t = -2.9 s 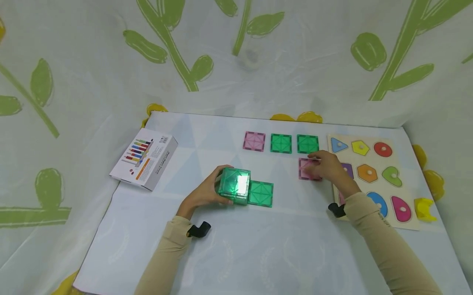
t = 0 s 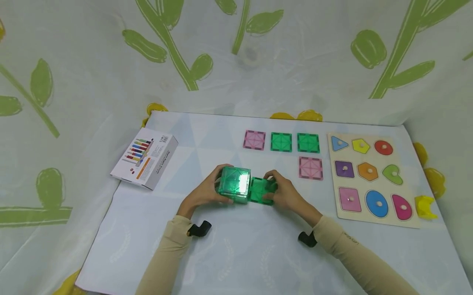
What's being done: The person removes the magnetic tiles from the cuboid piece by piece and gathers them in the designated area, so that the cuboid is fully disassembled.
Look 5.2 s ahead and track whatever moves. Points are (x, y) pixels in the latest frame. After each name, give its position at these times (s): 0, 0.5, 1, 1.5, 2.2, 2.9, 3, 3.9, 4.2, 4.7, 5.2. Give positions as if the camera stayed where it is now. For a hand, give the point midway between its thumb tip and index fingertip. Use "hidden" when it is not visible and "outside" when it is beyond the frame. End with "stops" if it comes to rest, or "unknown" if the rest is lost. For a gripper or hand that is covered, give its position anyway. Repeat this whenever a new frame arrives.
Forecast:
green square magnetic tile: (262, 191) (270, 182) (280, 166) stops
green square magnetic tile: (235, 181) (235, 181) (235, 181) (235, 181) (235, 181) (235, 181) (235, 181) (227, 186) stops
right hand: (262, 189) (273, 175) (285, 158) (287, 157) (289, 157) (262, 166) (255, 168) (222, 188) (221, 189) stops

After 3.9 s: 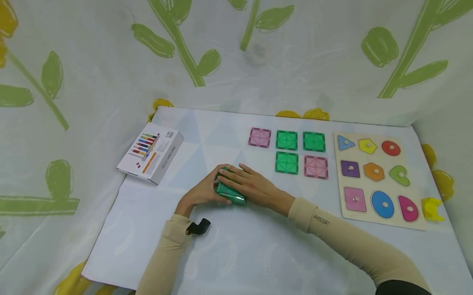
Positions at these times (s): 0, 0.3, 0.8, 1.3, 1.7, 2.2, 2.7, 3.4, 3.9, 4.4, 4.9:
green square magnetic tile: (231, 183) (230, 183) (230, 183) (230, 183) (231, 180) (245, 161) (260, 157) (257, 161) stops
left hand: (230, 184) (228, 185) (228, 185) (228, 185) (227, 183) (228, 185) (228, 190) (229, 188) (223, 176) (224, 179) (226, 181)
right hand: (227, 185) (225, 186) (224, 186) (224, 186) (223, 183) (235, 156) (254, 149) (257, 154) stops

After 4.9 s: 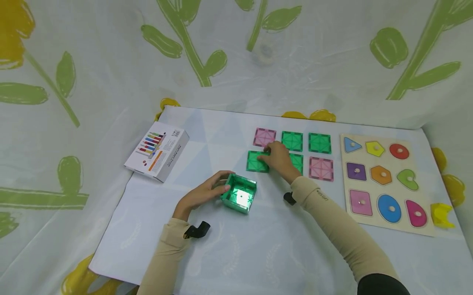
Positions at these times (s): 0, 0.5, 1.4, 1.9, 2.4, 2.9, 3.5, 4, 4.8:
green square magnetic tile: (244, 182) (245, 183) (250, 186) (256, 187) (258, 187) (258, 185) (259, 184) (262, 181) (281, 173)
green square magnetic tile: (235, 206) (238, 207) (245, 209) (252, 211) stops
green square magnetic tile: (241, 197) (243, 197) (248, 200) (255, 201) stops
green square magnetic tile: (227, 188) (229, 189) (235, 192) (242, 194) stops
left hand: (230, 181) (232, 182) (239, 185) (245, 187) stops
right hand: (260, 155) (255, 162) (253, 189) (258, 187) (257, 187) (257, 186) (257, 186) (260, 182) (282, 174)

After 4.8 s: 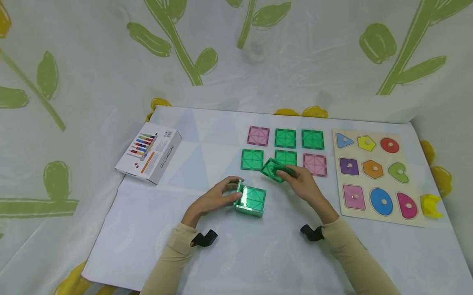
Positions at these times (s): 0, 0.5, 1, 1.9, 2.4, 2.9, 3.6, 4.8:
green square magnetic tile: (275, 170) (304, 182) (316, 192) stops
right hand: (276, 171) (307, 173) (319, 183) (319, 186) (319, 186) (319, 187) (275, 192) (243, 217)

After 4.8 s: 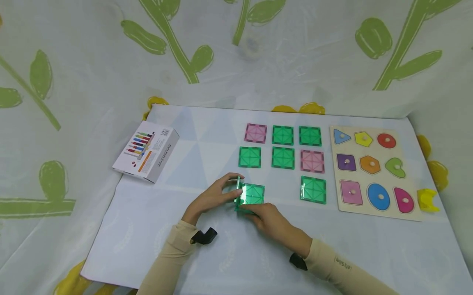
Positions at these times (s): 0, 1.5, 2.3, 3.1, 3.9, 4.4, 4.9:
green square magnetic tile: (248, 211) (281, 180) (282, 185) stops
green square magnetic tile: (238, 191) (237, 191) (237, 191) (236, 191) (233, 192) (222, 197) (249, 217)
left hand: (241, 185) (240, 186) (240, 186) (240, 186) (236, 185) (220, 188) (250, 210)
right hand: (241, 214) (280, 183) (280, 189) (261, 195) (250, 195) (249, 189) (256, 215)

